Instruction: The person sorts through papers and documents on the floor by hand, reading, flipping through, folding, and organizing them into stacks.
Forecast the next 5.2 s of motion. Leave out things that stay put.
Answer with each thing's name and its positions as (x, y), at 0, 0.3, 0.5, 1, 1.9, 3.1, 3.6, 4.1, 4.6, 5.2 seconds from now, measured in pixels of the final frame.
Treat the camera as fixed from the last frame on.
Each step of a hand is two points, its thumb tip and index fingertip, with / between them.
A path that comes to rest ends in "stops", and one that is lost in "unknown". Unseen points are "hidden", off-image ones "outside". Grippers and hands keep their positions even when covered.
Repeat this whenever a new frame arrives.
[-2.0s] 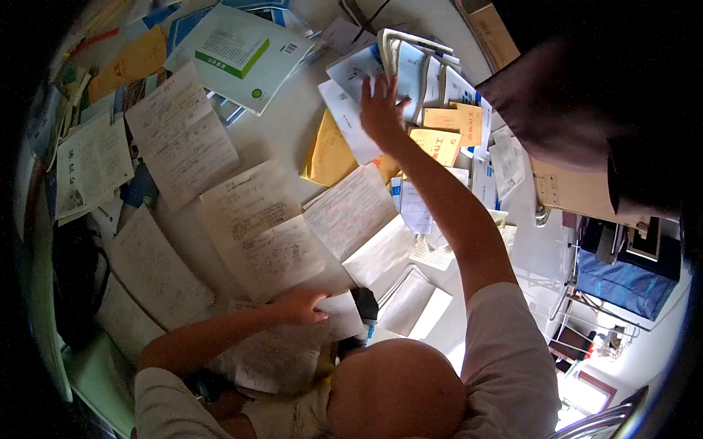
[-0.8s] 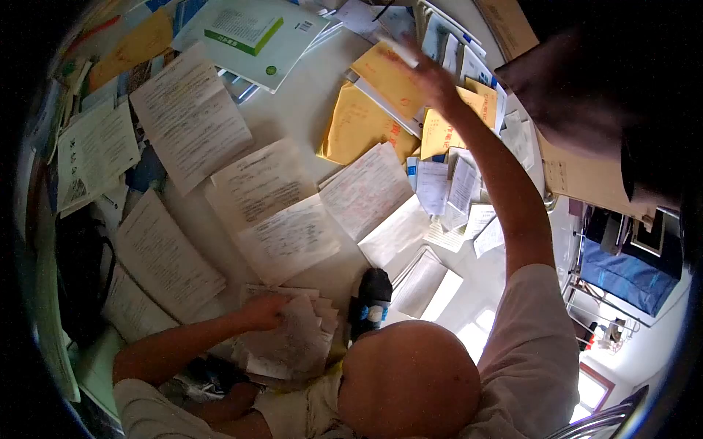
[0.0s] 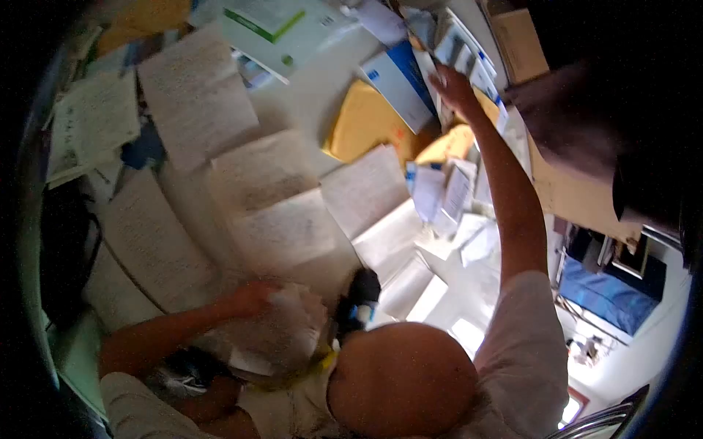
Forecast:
creased sheet with two printed columns: hidden hidden hidden hidden (244, 325) (240, 293) (263, 305) (313, 273) (451, 272) (454, 290)
white printed text sheet: (286, 324) (271, 327) (260, 325) (247, 406) (229, 375) hidden hidden (258, 343) (242, 342) (287, 371)
pale blue booklet: (433, 79) (413, 69) stops
white and blue booklet: (398, 86) (381, 78) (390, 92) stops
left hand: (275, 309)/(281, 290) (264, 307)/(269, 289) (245, 295)/(247, 274) (226, 408)/(215, 384) (227, 382)/(219, 355) (185, 373)/(185, 370) (210, 359)/(207, 351) (231, 348)/(226, 334) (229, 361)/(214, 340) (271, 400)/(256, 380)
right hand: (427, 80)/(429, 64) (399, 113)/(390, 102) (374, 176)/(364, 169) (268, 389)/(240, 373) (237, 387)/(224, 359) (277, 315)/(276, 295) (287, 319)/(285, 301) (341, 301)/(340, 278) (489, 306)/(497, 291) (454, 333)/(457, 331)

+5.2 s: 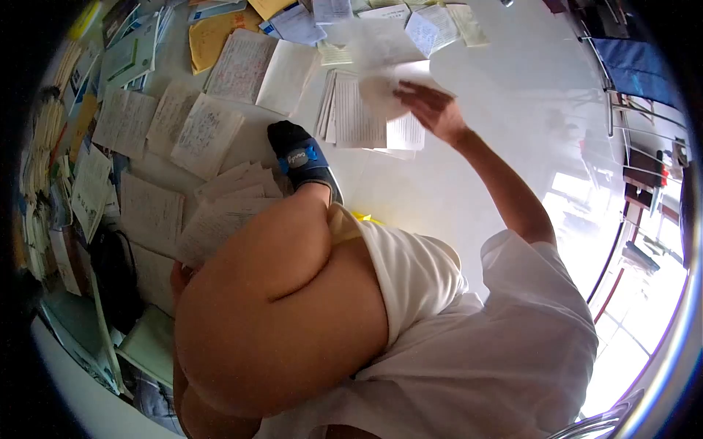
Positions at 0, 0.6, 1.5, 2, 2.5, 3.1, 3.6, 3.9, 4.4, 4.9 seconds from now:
creased sheet with two printed columns: (390, 71) (362, 105) stops
white printed text sheet: (214, 230) (194, 236) (151, 302) (139, 274) (120, 275) (116, 273) (120, 276) (117, 281) (118, 282) (121, 287)
left hand: (197, 260)/(190, 248) (183, 269)/(172, 265) (148, 308)/(142, 296) (128, 307)/(132, 292) (118, 318)/(122, 287) (119, 316)/(120, 289) (141, 305)/(139, 288) (133, 306)/(135, 296) stops
right hand: (414, 108)/(403, 98) (429, 129)/(415, 121) (133, 284)/(122, 278) (124, 230)/(115, 215) (112, 231)/(106, 218) (114, 228)/(111, 221) (93, 237)/(99, 234) (90, 246)/(95, 243) (93, 245)/(97, 244) (104, 257)/(93, 243)

